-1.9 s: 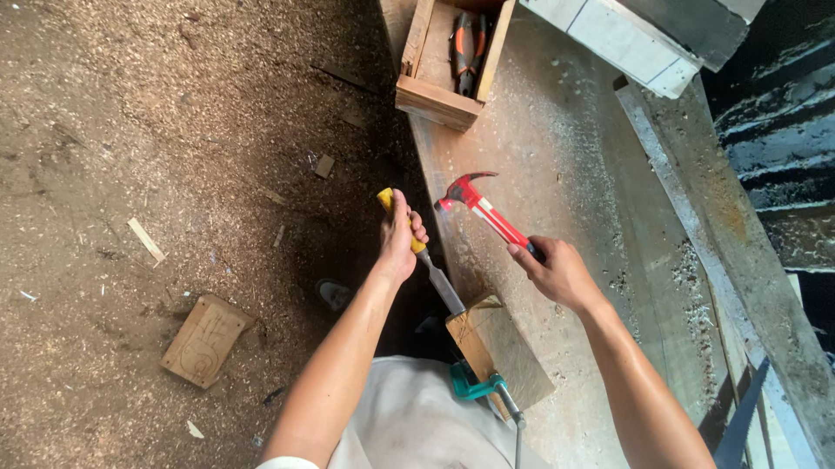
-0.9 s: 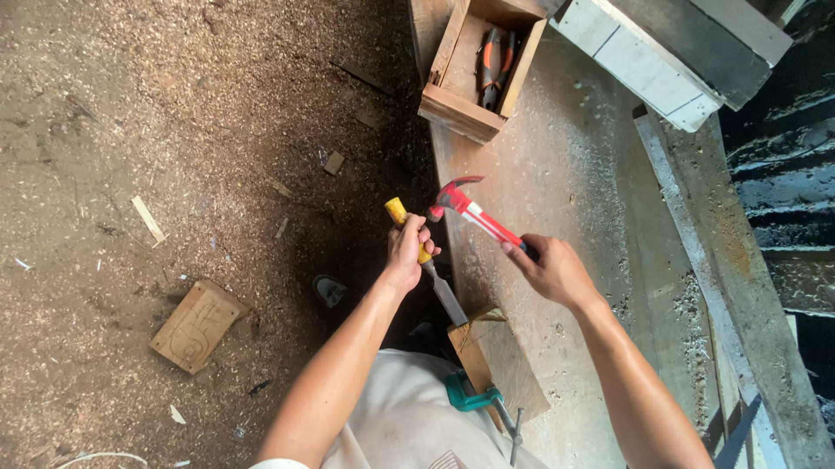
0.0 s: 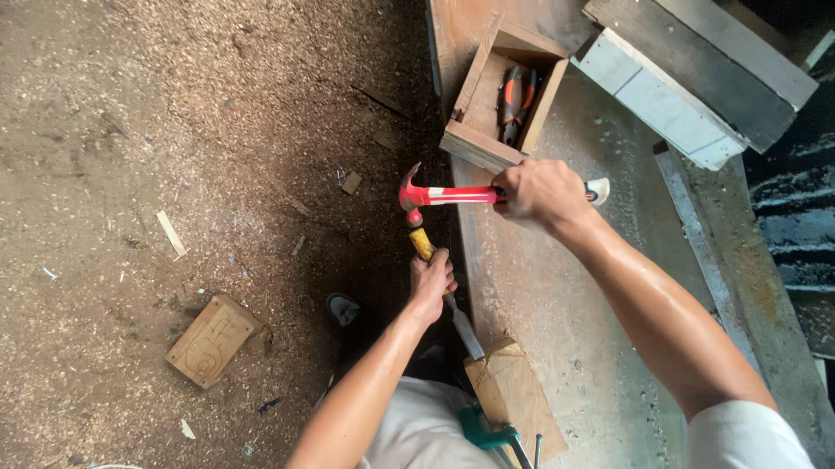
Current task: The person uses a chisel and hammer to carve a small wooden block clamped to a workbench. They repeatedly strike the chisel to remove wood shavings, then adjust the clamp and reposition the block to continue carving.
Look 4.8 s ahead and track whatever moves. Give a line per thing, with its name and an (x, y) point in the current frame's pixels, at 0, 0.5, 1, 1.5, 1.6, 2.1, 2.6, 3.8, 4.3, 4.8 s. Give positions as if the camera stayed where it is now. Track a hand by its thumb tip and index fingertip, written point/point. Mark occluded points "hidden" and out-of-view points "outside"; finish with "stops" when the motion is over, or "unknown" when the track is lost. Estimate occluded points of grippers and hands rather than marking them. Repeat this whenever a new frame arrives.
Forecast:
red claw hammer: (470, 195) (475, 200) (486, 194) (487, 203) (488, 205) (486, 209) (474, 190) (460, 158) (456, 160) (460, 155)
right hand: (505, 204)/(523, 204) (513, 202)/(523, 209) (509, 214)/(519, 215) (510, 226)/(516, 219) (511, 227)/(517, 220) (508, 229)/(515, 224) (498, 211)/(497, 206) (488, 164)/(507, 162) (487, 177)/(493, 171) (486, 177)/(491, 165)

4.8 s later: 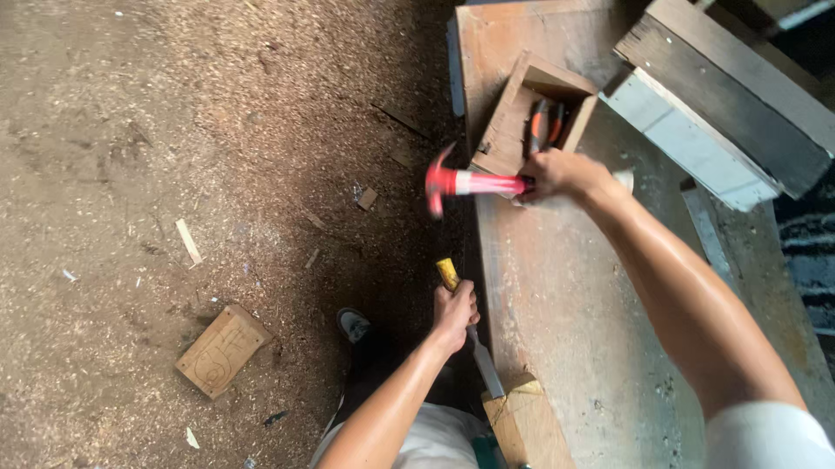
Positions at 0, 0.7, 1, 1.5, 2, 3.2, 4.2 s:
red claw hammer: (493, 184) (496, 219) (498, 204) (494, 206) (486, 206) (505, 192) (490, 196)
right hand: (518, 209)/(524, 196) (517, 220)/(517, 207) (532, 220)/(534, 217) (519, 225)/(528, 221) (510, 227)/(517, 217) (519, 218)/(530, 213) (512, 189)/(515, 186)

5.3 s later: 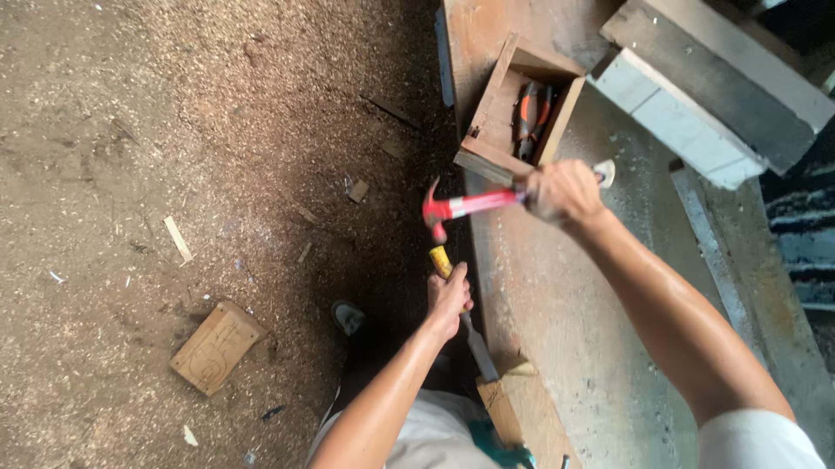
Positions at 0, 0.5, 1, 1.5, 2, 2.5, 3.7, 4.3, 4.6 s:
red claw hammer: (488, 201) (478, 162) (474, 214) (479, 198) (488, 195) (485, 200) (479, 225) (482, 193) (483, 165)
left hand: (465, 264)/(458, 278) (467, 265)/(459, 281) (472, 272)/(459, 278) stops
right hand: (528, 182)/(533, 197) (514, 179)/(516, 173) (512, 199)/(518, 207) (515, 199)/(503, 192) (531, 181)/(533, 186) (526, 190)/(521, 195) (520, 200)/(525, 215) (525, 202)/(521, 201) (526, 184)/(524, 178)

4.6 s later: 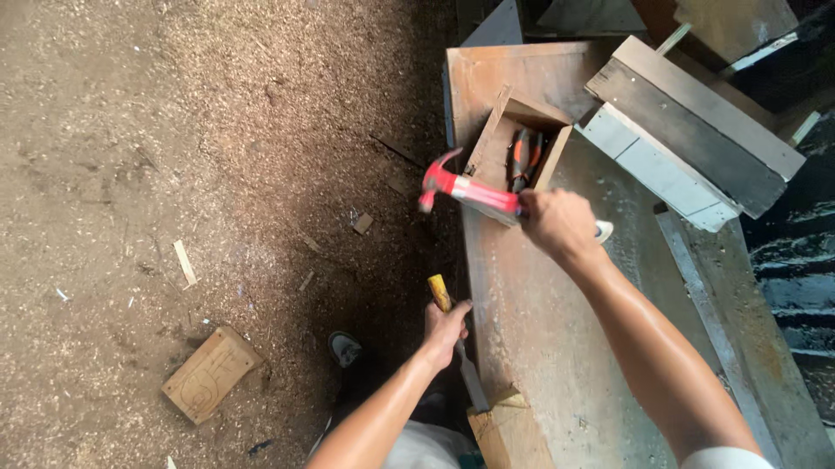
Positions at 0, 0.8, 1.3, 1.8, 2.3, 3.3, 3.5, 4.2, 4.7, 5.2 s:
yellow-handled chisel: (458, 343) (458, 340) (459, 349) (455, 341) (455, 343) (473, 375) (482, 409) (470, 402) (459, 364) (455, 341)
red claw hammer: (487, 195) (489, 217) (477, 226) (523, 304) (543, 388) (553, 399) (554, 399) (555, 402) (554, 403) (550, 394)
left hand: (470, 300)/(457, 309) (469, 301)/(455, 306) (470, 303)/(457, 312) (458, 288)/(450, 308) (460, 292)/(454, 305) (466, 323)/(470, 344) (485, 378)/(479, 385) (451, 363)/(459, 369) (432, 305)/(448, 324) (442, 281)/(449, 305)
right hand: (527, 215)/(525, 209) (523, 222)/(511, 216) (514, 232)/(514, 230) (533, 331)/(547, 339) (540, 426)/(550, 432) (540, 433)/(553, 443) (542, 435)/(554, 442) (543, 434)/(554, 446) (543, 435)/(555, 446) (541, 431)/(554, 439)

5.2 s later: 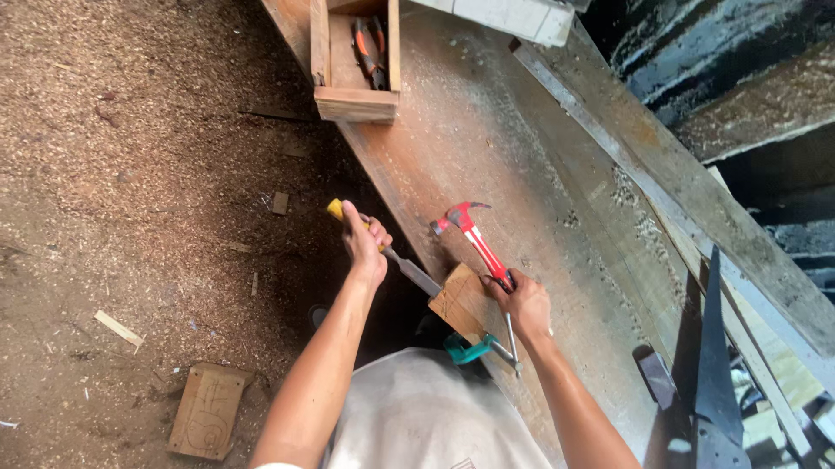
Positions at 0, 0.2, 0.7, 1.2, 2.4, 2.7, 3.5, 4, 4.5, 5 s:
yellow-handled chisel: (385, 250) (383, 253) (385, 259) (384, 257) (390, 265) (385, 259) (381, 261) (372, 268) (384, 272) (371, 266)
red claw hammer: (481, 249) (478, 239) (340, 140) (323, 151) (326, 148) (316, 146) (365, 178) (449, 221) (462, 237) (478, 260)
left hand: (344, 205)/(364, 224) (344, 208)/(361, 225) (360, 220)/(365, 235) (363, 222)/(365, 238) (365, 226)/(368, 240) (363, 223)/(366, 240) (360, 226)/(360, 241) (353, 231)/(353, 249) (381, 237)/(381, 256) (344, 228)/(346, 242)
right hand: (486, 280)/(502, 283) (481, 267)/(498, 273) (370, 134)/(379, 127) (354, 125)/(363, 129) (357, 133)/(352, 133) (355, 131)/(348, 132) (392, 185)/(403, 180) (457, 249)/(472, 252) (467, 268)/(481, 267) (479, 295)/(491, 292)

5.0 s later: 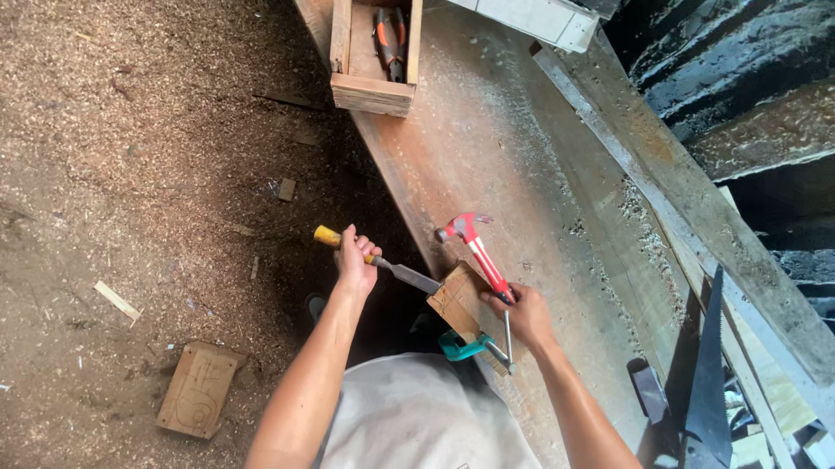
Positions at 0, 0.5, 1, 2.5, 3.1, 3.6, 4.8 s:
yellow-handled chisel: (377, 261) (401, 277) (428, 256) (579, 307) (573, 315) stops
red claw hammer: (485, 262) (481, 261) (539, 275) (616, 338) (625, 333) (609, 346) (652, 449)
left hand: (352, 222)/(354, 235) (392, 239)/(394, 261) (426, 236)/(440, 245) (589, 332)/(579, 322) (576, 340)/(575, 332) (559, 326)/(567, 336) (581, 346)/(563, 335)
right hand: (484, 297)/(496, 294) (480, 296)/(495, 292) (529, 310)/(537, 324) (571, 349)/(582, 384) (577, 340)/(589, 377) (581, 352)/(581, 368) (619, 452)/outside

